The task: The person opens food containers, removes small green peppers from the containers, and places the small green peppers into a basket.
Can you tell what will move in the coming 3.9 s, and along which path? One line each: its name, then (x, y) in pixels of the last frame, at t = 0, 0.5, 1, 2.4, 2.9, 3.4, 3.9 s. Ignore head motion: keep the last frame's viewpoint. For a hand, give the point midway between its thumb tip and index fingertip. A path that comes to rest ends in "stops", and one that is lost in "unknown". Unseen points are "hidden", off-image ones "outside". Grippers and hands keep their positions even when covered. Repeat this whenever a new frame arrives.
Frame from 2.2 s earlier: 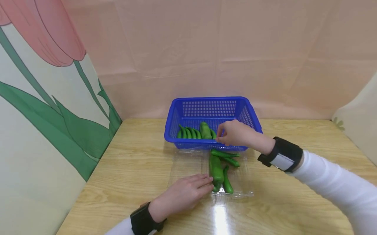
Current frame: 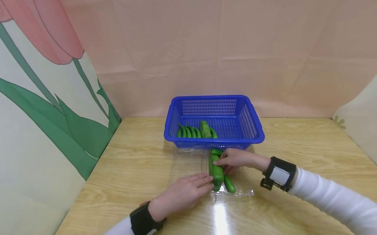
large thick green pepper: (216, 169) (216, 169) (216, 171) (222, 165) (223, 155) (219, 138) hidden
right hand: (227, 167) (225, 168) (225, 169) (232, 159) (232, 149) (229, 132) unknown

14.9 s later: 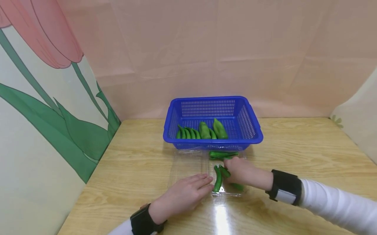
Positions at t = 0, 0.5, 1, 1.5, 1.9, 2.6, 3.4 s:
small curved green pepper: (231, 178) (231, 175) (231, 170) (232, 162) (232, 149) (228, 128) (222, 118)
right hand: (238, 176) (237, 174) (237, 169) (239, 161) (238, 147) (235, 126) (231, 115)

